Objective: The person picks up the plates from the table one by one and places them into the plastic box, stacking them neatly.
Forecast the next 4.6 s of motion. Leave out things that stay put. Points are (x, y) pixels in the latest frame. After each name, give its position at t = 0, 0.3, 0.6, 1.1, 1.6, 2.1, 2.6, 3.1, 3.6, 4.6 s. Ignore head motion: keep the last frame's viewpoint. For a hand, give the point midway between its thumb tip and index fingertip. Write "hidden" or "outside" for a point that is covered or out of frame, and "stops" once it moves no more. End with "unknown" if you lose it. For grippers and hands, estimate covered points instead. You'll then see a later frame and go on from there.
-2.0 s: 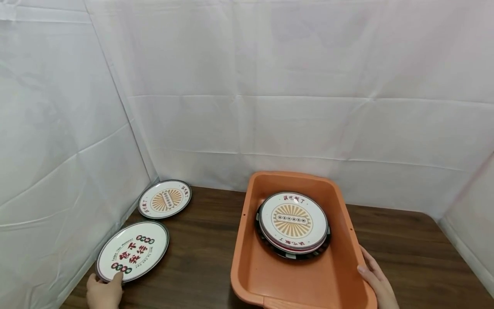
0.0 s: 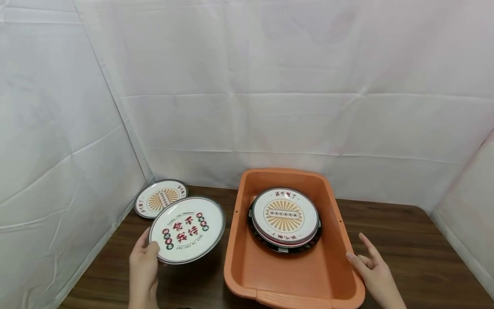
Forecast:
white plate with red Chinese characters: (187, 230) (224, 233) (254, 243) (278, 254) (285, 252) (292, 221) (291, 185) (285, 190) (289, 194) (286, 208)
left hand: (159, 234) (193, 226) (218, 227) (241, 230) (249, 223) (255, 198) (259, 170) (261, 181) (263, 184) (263, 204)
right hand: (353, 238) (355, 231) (322, 228) (312, 233) (321, 232) (327, 204) (322, 176) (310, 184) (317, 185) (312, 202)

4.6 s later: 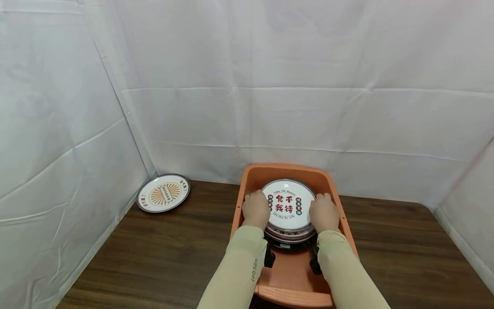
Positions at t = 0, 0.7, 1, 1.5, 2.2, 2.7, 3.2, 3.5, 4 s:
white plate with orange sunburst: (164, 193) (164, 193) (164, 193) (164, 193) (164, 193) (163, 196) (163, 207) (169, 210) (200, 214)
left hand: (264, 200) (271, 207) (271, 209) (272, 190) (158, 211) (164, 209) (161, 217) (163, 225) (174, 216)
right hand: (314, 199) (316, 206) (316, 205) (326, 186) (355, 235) (346, 238) stops

